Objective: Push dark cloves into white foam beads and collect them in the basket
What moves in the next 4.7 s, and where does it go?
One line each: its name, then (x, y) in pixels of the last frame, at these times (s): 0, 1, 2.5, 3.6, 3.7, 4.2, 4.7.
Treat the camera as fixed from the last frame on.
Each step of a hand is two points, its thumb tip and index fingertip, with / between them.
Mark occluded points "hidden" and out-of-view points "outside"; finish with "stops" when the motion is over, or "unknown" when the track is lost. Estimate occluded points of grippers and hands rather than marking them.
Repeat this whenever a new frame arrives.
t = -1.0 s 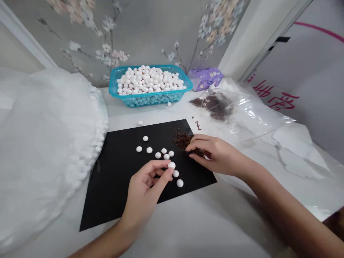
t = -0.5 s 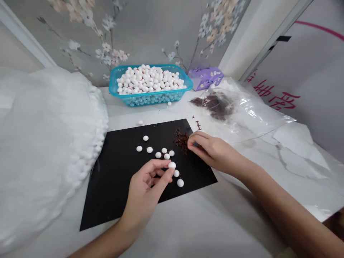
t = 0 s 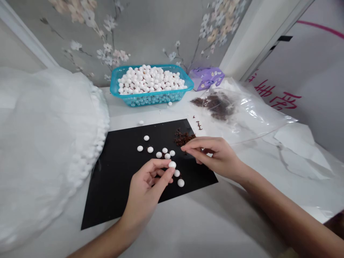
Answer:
white foam bead: (173, 165) (173, 165) (168, 163) (151, 172) stops
white foam bead: (140, 148) (140, 148) (140, 148) (144, 144) (152, 154) (171, 164) (171, 167)
dark clove: (183, 150) (176, 159) (171, 159) hidden hidden hidden hidden
left hand: (174, 168)/(173, 165) (174, 169)/(175, 165) (167, 167)/(167, 163) (146, 148)/(142, 143) (153, 157)/(149, 148) (169, 169)/(171, 164) (170, 172)/(171, 168)
right hand: (189, 152)/(182, 152) (181, 161)/(178, 162) (186, 156)/(183, 147) (193, 148)/(190, 152) (192, 149)/(189, 152) (179, 165)/(180, 168) (176, 167)/(178, 170)

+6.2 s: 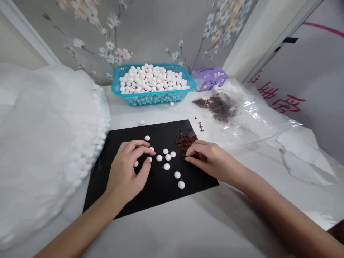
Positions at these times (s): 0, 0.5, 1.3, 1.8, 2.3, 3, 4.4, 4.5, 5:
white foam bead: (147, 138) (144, 143) (170, 166) (170, 168) (170, 171) (169, 167) (133, 143) stops
white foam bead: (142, 123) (142, 123) (142, 123) (142, 123) (142, 123) (142, 123) (184, 149) stops
left hand: (150, 157)/(155, 153) (144, 147)/(148, 143) (169, 167)/(171, 163) (170, 169)/(172, 166) (170, 171)/(172, 172) (166, 166)/(167, 164) (183, 150)/(183, 147) (184, 150)/(185, 147) (185, 154)/(186, 149)
right hand: (189, 157)/(188, 160) (188, 158)/(186, 163) (179, 165)/(180, 169) (178, 168)/(179, 173) (175, 169)/(182, 167) (176, 167)/(185, 162) (193, 154)/(192, 155) (195, 154)/(194, 155) (192, 151)/(194, 157)

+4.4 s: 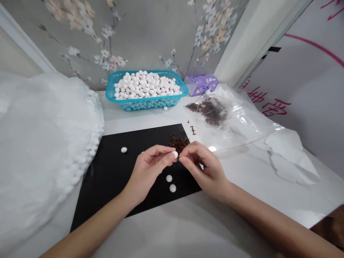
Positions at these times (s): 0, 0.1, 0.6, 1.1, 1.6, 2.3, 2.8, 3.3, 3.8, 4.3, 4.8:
white foam bead: (175, 154) (176, 154) (176, 155) (178, 156) (177, 156) (147, 147) stops
white foam bead: (166, 108) (166, 108) (166, 108) (166, 108) (166, 108) (166, 108) (170, 116) (177, 126) (186, 141) (188, 143) (189, 146)
dark clove: hidden hidden hidden hidden hidden hidden hidden (184, 149) (192, 143) (192, 145) hidden
left hand: (174, 154)/(175, 152) (174, 155)/(176, 152) (176, 158)/(177, 153) (176, 161)/(178, 157) (177, 158)/(176, 157) (156, 130)/(157, 127) (170, 106)/(165, 106) (178, 111)/(177, 111) (188, 143)/(188, 139) (190, 147)/(189, 142) (191, 150)/(190, 146)
right hand: (184, 158)/(183, 160) (185, 158)/(184, 160) (182, 156)/(184, 161) (181, 159)/(190, 161) (181, 157)/(190, 156) (186, 156)/(181, 155) (191, 149)/(181, 152) (187, 149)/(186, 151) (196, 142)/(196, 149) (195, 146)/(196, 150) (196, 147)/(200, 151)

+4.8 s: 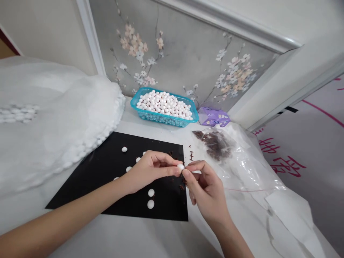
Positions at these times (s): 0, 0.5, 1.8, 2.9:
white foam bead: (181, 167) (130, 150) hidden hidden
white foam bead: (142, 173) (142, 173) (124, 185) hidden
white foam bead: (146, 180) (146, 180) (130, 181) hidden
left hand: (181, 172)/(183, 168) (133, 155)/(132, 151) (139, 180)/(131, 179) (131, 104)/(120, 118)
right hand: (187, 170)/(190, 176) (174, 178)/(176, 183) (151, 204)/(161, 178) unknown

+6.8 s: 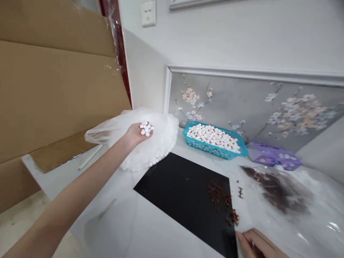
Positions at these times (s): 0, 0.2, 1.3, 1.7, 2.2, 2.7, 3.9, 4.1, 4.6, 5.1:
handful of white foam beads: (146, 129) (173, 151) (194, 172) stops
white foam bead: hidden hidden (171, 160) (195, 168) (215, 195) (213, 191) (194, 187) (194, 188) (197, 198) (197, 198)
white foam bead: hidden hidden hidden hidden (185, 169) (185, 169) hidden hidden (184, 171) (204, 198)
left hand: (148, 120)/(151, 122) (179, 144)/(183, 148) (168, 168)/(172, 162) (197, 172)/(196, 171) (215, 191)/(216, 195) (213, 188)/(215, 193) (194, 188)/(194, 187) (193, 186)/(194, 181) (182, 174)/(182, 173) (200, 206)/(203, 198)

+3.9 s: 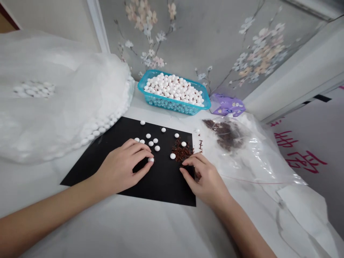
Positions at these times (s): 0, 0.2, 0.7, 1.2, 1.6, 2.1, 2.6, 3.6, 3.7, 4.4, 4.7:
white foam bead: (151, 160) (151, 161) (155, 171) (155, 171) hidden hidden hidden hidden hidden hidden hidden
white foam bead: hidden hidden (135, 146) (160, 174) (160, 177) (159, 177) (159, 178) (160, 178) (160, 178) hidden hidden
left hand: (151, 162)/(152, 160) (149, 160)/(152, 153) (135, 149)/(136, 147) (159, 179)/(162, 170) (161, 178)/(165, 167) (162, 178)/(168, 164) (162, 179)/(165, 168) (162, 179)/(164, 171) (162, 179)/(164, 170) (171, 173)/(174, 168) (181, 172)/(183, 169)
right hand: (185, 167)/(183, 166) (186, 167)/(181, 167) (187, 166)/(184, 166) (178, 173)/(174, 172) (170, 177)/(166, 178) (171, 180)/(165, 176) (171, 182)/(163, 181) (168, 188)/(163, 187) (171, 187)/(164, 183) (200, 178)/(201, 185) (205, 183)/(200, 187)

